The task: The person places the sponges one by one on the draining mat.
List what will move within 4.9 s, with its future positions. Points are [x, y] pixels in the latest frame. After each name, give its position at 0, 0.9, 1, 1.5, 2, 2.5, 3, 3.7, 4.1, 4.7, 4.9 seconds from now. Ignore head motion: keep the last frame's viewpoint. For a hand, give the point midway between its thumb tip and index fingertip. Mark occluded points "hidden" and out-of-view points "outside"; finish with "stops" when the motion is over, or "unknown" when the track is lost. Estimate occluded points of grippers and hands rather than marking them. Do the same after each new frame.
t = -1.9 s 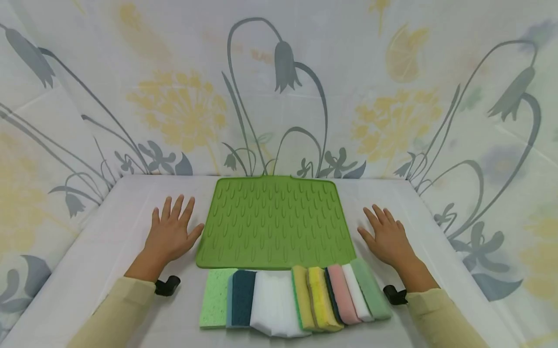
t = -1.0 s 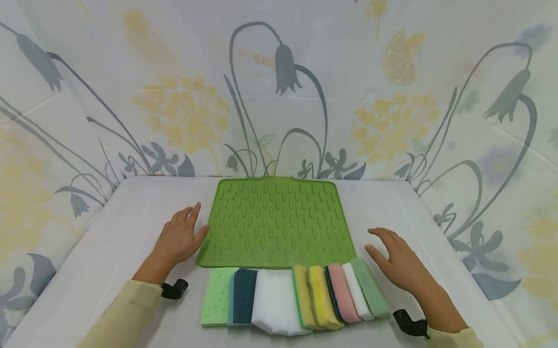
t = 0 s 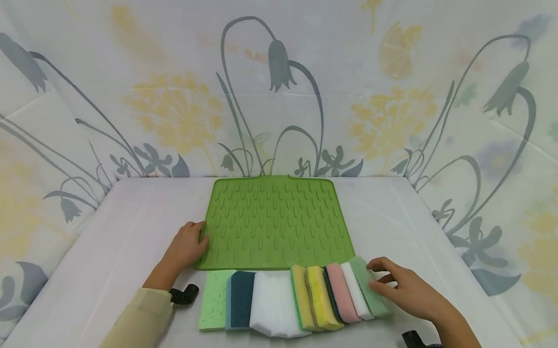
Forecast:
pale green sponge: [370, 286] [369, 280] [368, 275] [352, 251] [331, 235] [312, 220] [296, 208] [273, 198] [263, 196] [250, 193] [246, 194]
right hand: [367, 272] [368, 267] [368, 263] [352, 244] [330, 229] [312, 214] [296, 203] [273, 192] [262, 190] [249, 188] [245, 187]

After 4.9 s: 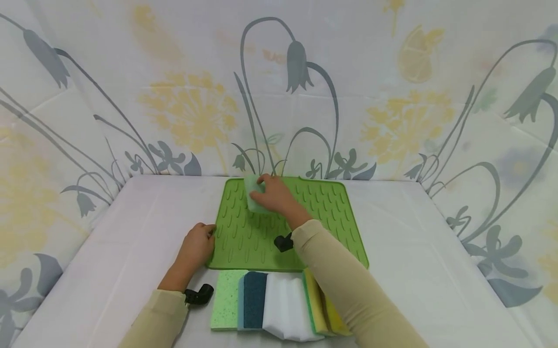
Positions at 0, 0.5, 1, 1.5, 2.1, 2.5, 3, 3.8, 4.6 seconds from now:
pale green sponge: [258, 194] [248, 195] [242, 195] [239, 197] stops
right hand: [258, 187] [248, 188] [244, 188] [241, 192] [239, 191] [240, 187] [253, 194] [292, 216] [333, 239]

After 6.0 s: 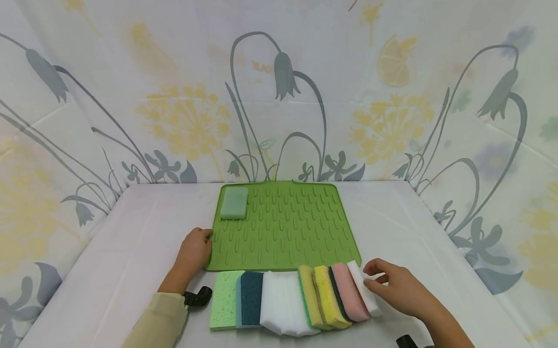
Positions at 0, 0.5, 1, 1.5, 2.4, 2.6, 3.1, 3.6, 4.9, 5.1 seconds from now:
small white sponge: [363, 289] [361, 289] [362, 287] [364, 276] [337, 246] [330, 241] [310, 230] [293, 222] [253, 222] [247, 224]
right hand: [363, 275] [360, 282] [361, 280] [364, 270] [337, 243] [329, 238] [310, 226] [292, 218] [251, 218] [245, 219]

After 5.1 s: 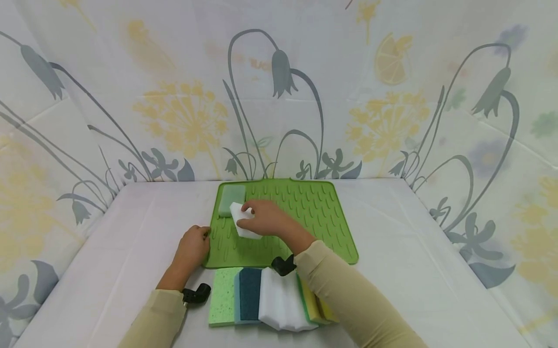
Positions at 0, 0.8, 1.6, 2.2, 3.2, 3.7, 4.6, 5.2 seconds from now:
small white sponge: [245, 220] [234, 230] [228, 236] stops
right hand: [243, 216] [230, 226] [229, 236] [230, 236] [240, 228] [262, 231] [316, 244] [337, 270]

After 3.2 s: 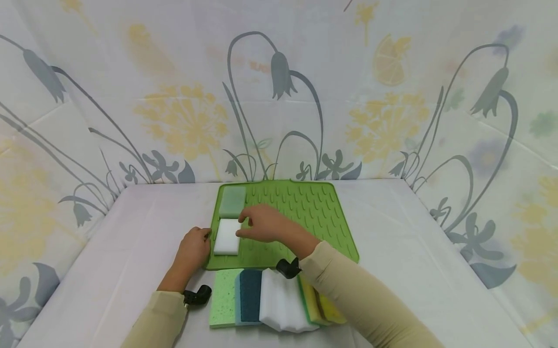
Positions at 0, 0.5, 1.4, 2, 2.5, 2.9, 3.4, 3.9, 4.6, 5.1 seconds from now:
pink sponge with dark scouring pad: [343, 274] [343, 274] [343, 274] [343, 274] [344, 287] [344, 284] [343, 277] [332, 253] [309, 226] [291, 214]
right hand: [241, 229] [263, 232] [317, 244] [337, 271] [340, 279] [342, 279] [344, 271] [334, 249] [311, 224] [291, 211]

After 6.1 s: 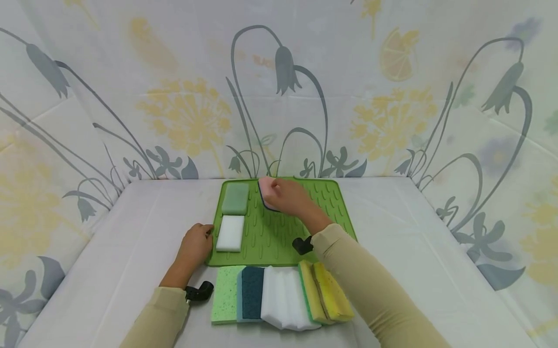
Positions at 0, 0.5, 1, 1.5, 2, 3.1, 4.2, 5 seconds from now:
right hand: [271, 188] [266, 189] [263, 191] [262, 202] [261, 201] [269, 201] [307, 225] [329, 262]

